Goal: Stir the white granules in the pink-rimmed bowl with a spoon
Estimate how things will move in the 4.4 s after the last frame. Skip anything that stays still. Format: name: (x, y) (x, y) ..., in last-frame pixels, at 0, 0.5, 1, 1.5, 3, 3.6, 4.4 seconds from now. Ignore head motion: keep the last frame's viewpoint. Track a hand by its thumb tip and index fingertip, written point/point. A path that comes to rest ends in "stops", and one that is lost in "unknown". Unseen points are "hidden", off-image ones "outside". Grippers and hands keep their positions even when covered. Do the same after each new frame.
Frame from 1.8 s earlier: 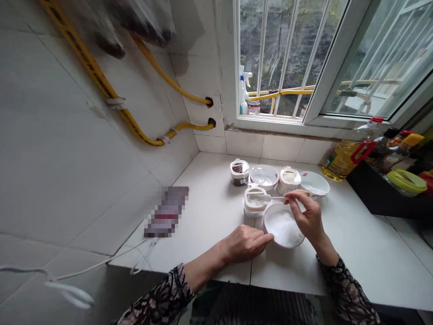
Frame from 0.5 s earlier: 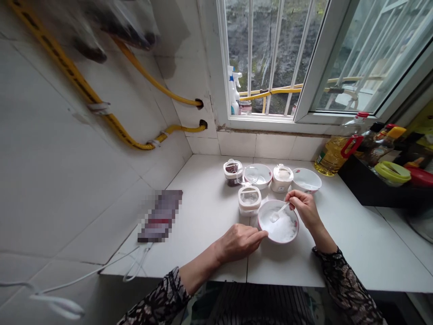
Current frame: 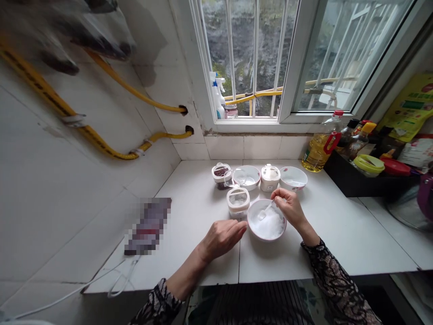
small white plastic spoon: (267, 209) (264, 213) (264, 212) (260, 196) (259, 212) (256, 214) (261, 210)
left hand: (244, 229)/(247, 228) (247, 233)/(250, 228) (251, 241)/(257, 234) (251, 242)/(258, 234) (250, 241)/(257, 234) (250, 241)/(258, 234) (248, 239)/(255, 231)
right hand: (276, 198)/(272, 201) (270, 204)/(265, 206) (273, 200)/(269, 202) (272, 190)/(269, 191) (263, 207)/(256, 209) (262, 204)/(255, 205) (271, 199)/(266, 202)

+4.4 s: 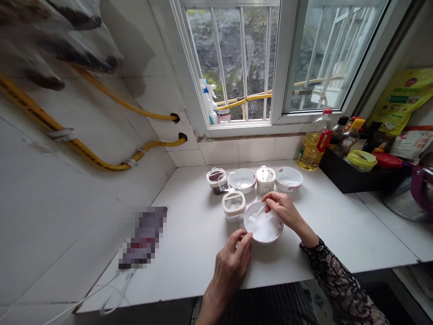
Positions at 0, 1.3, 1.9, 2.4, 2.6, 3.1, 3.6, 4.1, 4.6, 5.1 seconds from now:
small white plastic spoon: (258, 212) (260, 207) (256, 215) (258, 206) (252, 196) (254, 200) (256, 214) (259, 210) (245, 197) (259, 208)
right hand: (267, 200)/(262, 203) (269, 196)/(265, 199) (262, 205)/(258, 210) (268, 194)/(266, 195) (265, 190)/(261, 191) (267, 195)/(260, 197) (263, 205)/(256, 209) (271, 198)/(266, 199) (255, 196)/(250, 196) (269, 198)/(263, 201)

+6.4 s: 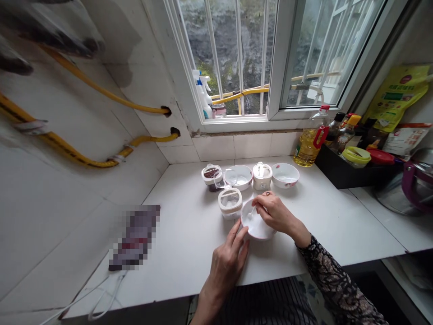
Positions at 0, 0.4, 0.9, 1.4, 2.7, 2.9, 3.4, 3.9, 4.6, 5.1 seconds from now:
small white plastic spoon: (252, 211) (255, 210) (255, 212) (257, 210) (253, 211) (254, 213) (257, 206) (239, 202) (252, 212) (257, 208)
right hand: (259, 204)/(253, 209) (265, 199)/(259, 204) (262, 203)/(256, 209) (267, 197)/(263, 200) (259, 204)/(253, 208) (261, 204)/(256, 209) (269, 194)/(264, 196) (250, 198)/(242, 202) (258, 204)/(252, 210) (268, 196)/(263, 198)

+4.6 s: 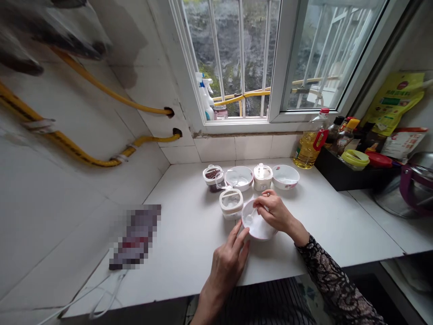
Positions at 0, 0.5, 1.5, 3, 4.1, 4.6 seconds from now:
small white plastic spoon: (252, 212) (257, 208) (240, 200) (259, 208) (261, 210) (259, 213)
right hand: (259, 205)/(253, 211) (268, 197)/(264, 199) (251, 200)/(243, 204) (269, 195)/(265, 198) (267, 199)/(262, 205) (268, 200)/(263, 204)

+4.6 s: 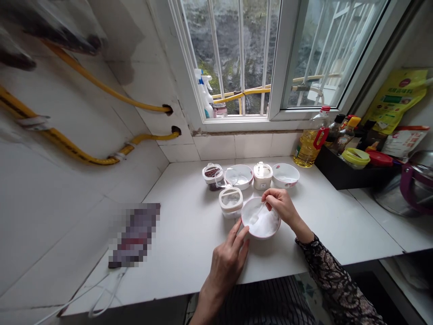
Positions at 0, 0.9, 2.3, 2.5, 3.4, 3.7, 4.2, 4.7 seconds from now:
small white plastic spoon: (258, 212) (256, 211) (257, 207) (254, 214) (257, 215) (259, 209) (255, 198) (244, 195)
right hand: (268, 199)/(263, 203) (265, 200)/(260, 205) (267, 196)/(261, 201) (261, 204)/(256, 211) (264, 203)/(259, 209) (269, 196)/(265, 200) (267, 189)/(263, 191) (258, 196)/(249, 198)

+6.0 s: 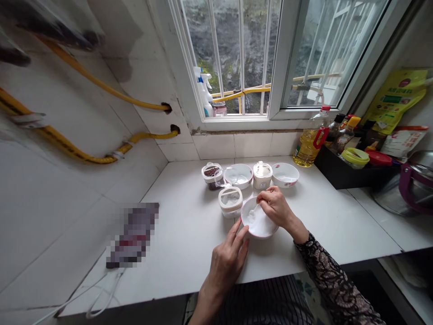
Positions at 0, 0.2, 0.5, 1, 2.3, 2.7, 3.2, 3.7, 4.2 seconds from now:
small white plastic spoon: (254, 210) (255, 210) (254, 212) (257, 208) (257, 206) (253, 212) (256, 207) (248, 191) (256, 200)
right hand: (262, 200)/(257, 207) (263, 200)/(258, 207) (262, 202)/(257, 208) (268, 196)/(263, 199) (263, 199)/(258, 204) (262, 203)/(256, 209) (268, 196)/(263, 199) (262, 188)/(257, 188) (268, 193)/(261, 197)

